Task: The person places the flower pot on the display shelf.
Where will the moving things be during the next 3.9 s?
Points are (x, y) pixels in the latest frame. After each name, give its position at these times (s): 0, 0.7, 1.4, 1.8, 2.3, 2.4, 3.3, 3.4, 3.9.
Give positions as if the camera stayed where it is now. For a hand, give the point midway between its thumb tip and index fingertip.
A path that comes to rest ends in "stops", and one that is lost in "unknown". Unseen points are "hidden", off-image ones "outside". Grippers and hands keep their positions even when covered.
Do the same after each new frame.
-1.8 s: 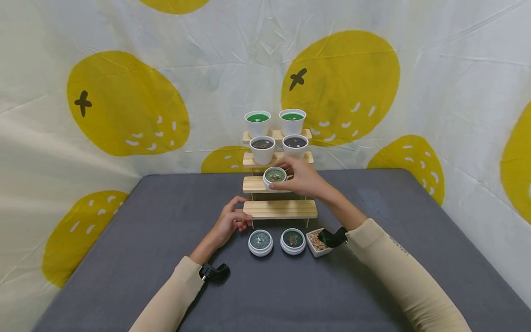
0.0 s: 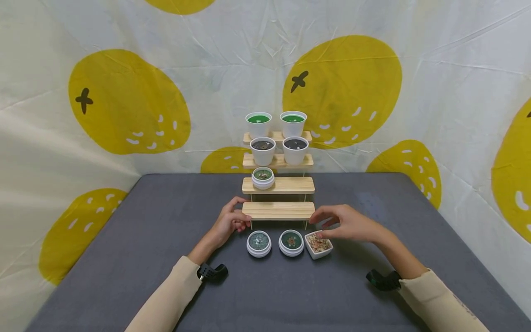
square white pot with pebbles: (318, 243) (318, 243) (318, 243) (320, 239) (318, 222) (315, 217) (299, 179) stops
right hand: (318, 230) (320, 245) (321, 246) (322, 243) (320, 224) (318, 218) (304, 179) stops

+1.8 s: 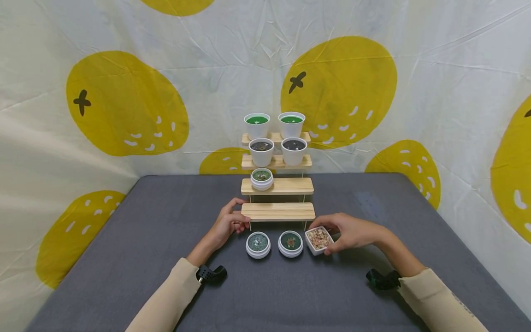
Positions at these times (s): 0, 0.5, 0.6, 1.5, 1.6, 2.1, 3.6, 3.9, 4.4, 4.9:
square white pot with pebbles: (319, 240) (317, 223) (314, 217) (298, 180) stops
right hand: (322, 243) (319, 224) (317, 218) (303, 180) stops

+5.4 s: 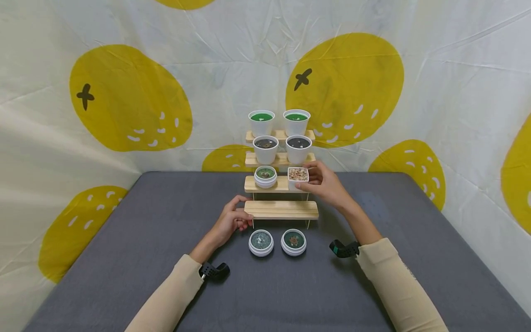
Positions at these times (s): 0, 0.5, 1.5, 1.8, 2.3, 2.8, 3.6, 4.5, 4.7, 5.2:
right hand: (306, 175) (306, 175) (308, 176) (318, 177) (308, 209) (295, 239) (296, 246) stops

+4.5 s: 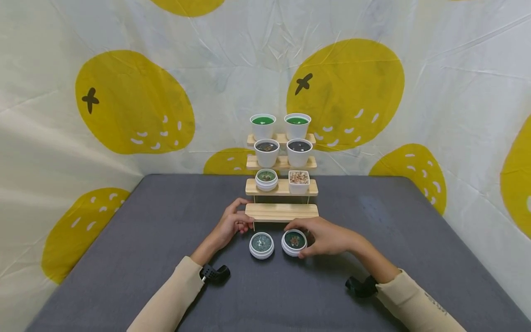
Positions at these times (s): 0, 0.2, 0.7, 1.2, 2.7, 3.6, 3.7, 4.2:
round white pot with dark green filling and brown bits: (295, 242) (294, 242) (291, 247) (291, 247) (271, 215) (262, 233) stops
right hand: (297, 245) (296, 245) (296, 248) (297, 248) (275, 215) (264, 234) stops

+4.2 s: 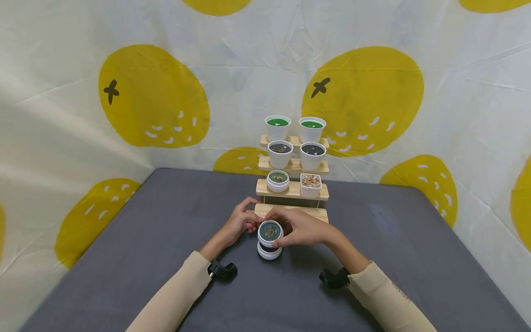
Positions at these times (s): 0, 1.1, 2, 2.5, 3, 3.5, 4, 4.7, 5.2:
round white pot with dark green filling and brown bits: (270, 232) (288, 213) (278, 207) (277, 206) (277, 206) (275, 207) (272, 208) (270, 208) (275, 207)
right hand: (273, 234) (291, 214) (284, 208) (286, 208) (287, 208) (287, 211) (283, 213) (282, 214) (286, 217)

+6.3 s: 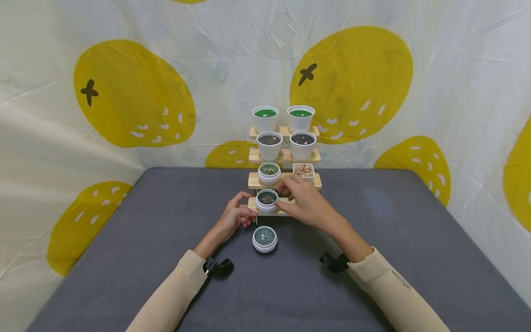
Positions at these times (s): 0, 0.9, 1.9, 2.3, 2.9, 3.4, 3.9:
round white pot with teal filling and white specks: (265, 239) (264, 239) (306, 205) stops
right hand: (281, 200) (267, 243) (310, 208) (312, 205) (309, 204) (312, 204) (318, 199)

